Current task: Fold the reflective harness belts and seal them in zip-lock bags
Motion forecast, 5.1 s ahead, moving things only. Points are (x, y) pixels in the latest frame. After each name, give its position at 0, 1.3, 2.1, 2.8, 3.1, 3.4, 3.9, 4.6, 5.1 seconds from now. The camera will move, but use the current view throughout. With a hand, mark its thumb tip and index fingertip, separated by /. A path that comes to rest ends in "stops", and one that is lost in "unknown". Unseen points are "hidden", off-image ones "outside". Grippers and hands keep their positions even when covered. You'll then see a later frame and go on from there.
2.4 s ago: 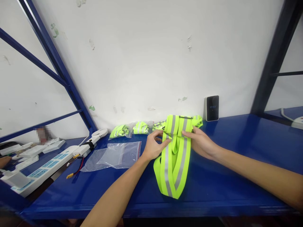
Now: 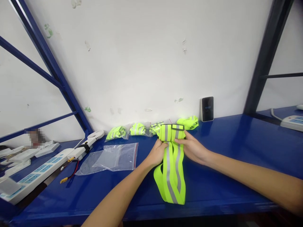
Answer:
neon yellow reflective harness belt: (172, 158) (176, 155) (173, 150) (169, 144) (172, 143) (173, 143) (175, 137) (176, 135) (175, 140)
left hand: (168, 143)/(171, 139) (162, 134)/(166, 133) (164, 135)/(162, 129) (165, 142)/(160, 127) (169, 147)/(165, 130) (170, 145)/(164, 127) (176, 144)/(177, 148) (180, 152)/(180, 149) (170, 148)/(168, 145)
right hand: (174, 139)/(172, 128) (176, 140)/(172, 133) (172, 142)/(168, 135) (178, 143)/(168, 134) (175, 138)/(171, 134) (174, 139)/(172, 133) (175, 136)/(174, 129) (180, 139)/(174, 129) (179, 146)/(171, 135)

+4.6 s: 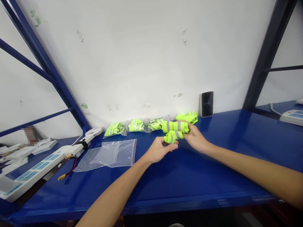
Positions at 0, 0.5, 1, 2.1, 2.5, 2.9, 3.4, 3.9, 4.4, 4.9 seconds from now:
neon yellow reflective harness belt: (175, 131) (174, 136) (173, 136) (173, 141) (173, 142) (174, 144) (171, 143) (177, 136) (179, 139) (174, 140)
clear zip-lock bag: (115, 153) (115, 153) (115, 153) (115, 153) (115, 153) (115, 153) (130, 145) (149, 139) (151, 141) (157, 142)
left hand: (179, 147)/(179, 144) (169, 143)/(167, 140) (172, 139)/(172, 139) (171, 136)/(169, 133) (172, 141)/(169, 136) (169, 144)/(170, 130) (143, 161)/(148, 134) (173, 151)/(172, 126) (180, 152)/(183, 131) (173, 152)/(175, 129)
right hand: (180, 134)/(173, 124) (178, 141)/(170, 130) (176, 142)/(169, 131) (171, 143)/(169, 127) (171, 145)/(166, 130) (170, 141)/(169, 136) (169, 135)/(171, 135) (175, 128)/(175, 127) (174, 131)/(174, 132) (172, 134)/(173, 132)

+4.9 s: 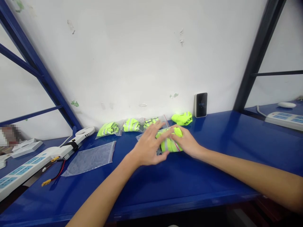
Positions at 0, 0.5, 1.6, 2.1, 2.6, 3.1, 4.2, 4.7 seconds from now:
neon yellow reflective harness belt: (171, 140) (168, 148) (160, 147) (155, 155) (164, 152) (163, 153) (175, 169) (177, 171)
clear zip-lock bag: (154, 142) (158, 154) (158, 149) (156, 152) (164, 150) (165, 152) (177, 170) (180, 171)
left hand: (170, 152)/(172, 129) (172, 157)/(167, 150) (168, 141)/(166, 135) (170, 145)/(168, 144) (162, 130)/(164, 136) (156, 137)/(154, 137) (161, 142)/(161, 144) (163, 142)/(162, 146)
right hand: (169, 134)/(169, 132) (167, 146)/(162, 124) (167, 145)/(163, 143) (168, 154)/(162, 154) (175, 124)/(171, 126) (172, 136)/(172, 138) (173, 145)/(173, 146) (168, 145)/(169, 146)

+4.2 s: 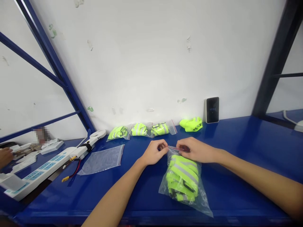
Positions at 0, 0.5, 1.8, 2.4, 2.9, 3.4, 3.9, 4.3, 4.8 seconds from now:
neon yellow reflective harness belt: (183, 178) (185, 180) (185, 180) (165, 165) (177, 151) (177, 152) (195, 145) (182, 138) (184, 132)
clear zip-lock bag: (184, 180) (186, 180) (187, 182) (165, 163) (173, 147) (179, 153) (199, 147) (183, 138) (185, 133)
neon yellow reflective harness belt: (191, 124) (191, 124) (191, 124) (191, 124) (191, 124) (188, 124) (187, 110) (172, 123) (165, 156)
left hand: (168, 148)/(168, 151) (170, 149)/(169, 153) (173, 147)/(172, 151) (155, 139)/(153, 142) (190, 163)/(187, 149) (176, 168)/(188, 165) (200, 161)/(204, 152) (174, 142)/(179, 137) (145, 142)/(152, 145)
right hand: (180, 152)/(181, 154) (175, 151)/(176, 153) (175, 148)/(177, 150) (173, 143)/(183, 146) (183, 148)/(194, 149) (187, 125)/(188, 117) (186, 115)/(182, 106) (173, 134)/(164, 120) (171, 158)/(161, 142)

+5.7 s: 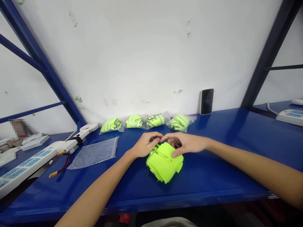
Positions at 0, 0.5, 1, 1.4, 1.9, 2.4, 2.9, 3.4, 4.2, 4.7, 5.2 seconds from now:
neon yellow reflective harness belt: (180, 123) (178, 123) (186, 119) (184, 117) stops
clear zip-lock bag: (182, 123) (180, 123) (191, 119) (187, 118) stops
neon yellow reflective harness belt: (165, 162) (169, 163) (153, 161) (153, 160) (159, 148) (163, 156) (163, 158) (164, 161) (162, 173) (172, 173) (172, 175)
left hand: (159, 138)/(164, 138) (169, 160)/(172, 153) (162, 146)/(163, 134) (161, 144)/(161, 147) (157, 143)/(159, 133) (158, 141)/(158, 128) (150, 130)/(155, 130) (161, 141)/(157, 124) (154, 128)/(158, 132) (158, 141)/(156, 121) (155, 129)/(151, 123)
right hand: (173, 159)/(160, 144) (179, 128)/(176, 126) (178, 124)/(180, 121) (172, 137)/(166, 133) (174, 150)/(158, 143) (170, 131)/(162, 124) (169, 143)/(161, 130) (171, 124)/(168, 125) (170, 140)/(161, 126) (170, 126)/(168, 119) (166, 138)/(161, 125)

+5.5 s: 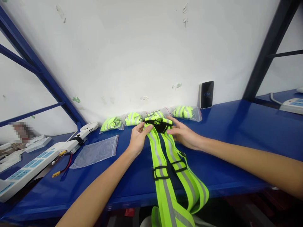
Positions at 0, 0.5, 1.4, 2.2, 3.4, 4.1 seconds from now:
neon yellow reflective harness belt: (172, 170) (172, 170) (169, 169) (162, 169) (166, 169) (169, 169)
left hand: (153, 126)/(151, 124) (154, 125)/(152, 119) (152, 125)/(149, 119) (154, 131)/(158, 122) (164, 136)/(158, 128) (163, 136)/(159, 123)
right hand: (166, 131)/(164, 117) (165, 127)/(168, 134) (165, 129)/(168, 132) (165, 129)/(164, 130) (168, 126)/(165, 125) (168, 128)/(171, 124)

